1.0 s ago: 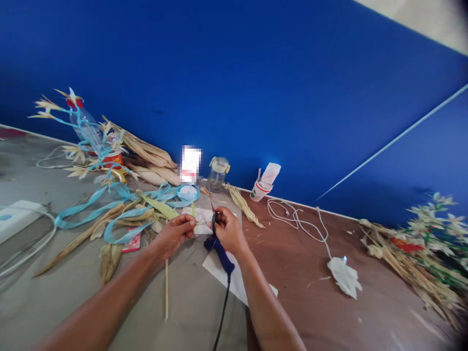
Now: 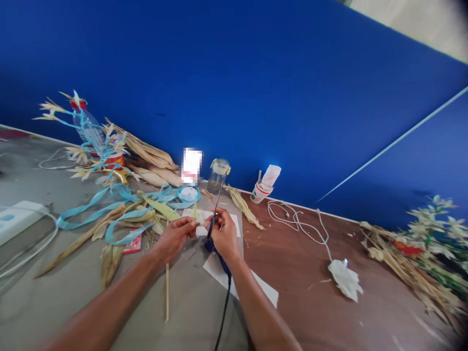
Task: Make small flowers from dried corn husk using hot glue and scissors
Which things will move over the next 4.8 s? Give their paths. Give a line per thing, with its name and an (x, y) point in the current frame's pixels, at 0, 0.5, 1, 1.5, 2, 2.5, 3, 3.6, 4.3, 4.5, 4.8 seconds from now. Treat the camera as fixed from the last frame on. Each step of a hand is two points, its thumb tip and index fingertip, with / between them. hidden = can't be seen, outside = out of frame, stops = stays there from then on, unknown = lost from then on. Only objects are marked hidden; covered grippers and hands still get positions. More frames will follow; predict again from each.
black-handled scissors: (214, 214) (212, 215) (200, 228) (194, 233) (212, 233) (212, 235) (212, 235) (193, 232) stops
left hand: (197, 224)/(198, 225) (203, 227)/(202, 228) (191, 217)/(190, 220) (190, 216)/(188, 221) (193, 225)/(189, 229) (193, 231)/(191, 233) (193, 230)/(190, 233) (189, 216)/(186, 218) stops
right hand: (206, 222)/(212, 210) (207, 221)/(213, 211) (194, 234)/(197, 223) (191, 240)/(190, 228) (211, 244)/(208, 236) (211, 247)/(209, 242) (211, 246)/(209, 241) (187, 237)/(189, 229) (185, 239)/(187, 230) (187, 240)/(187, 230) (190, 240)/(188, 229)

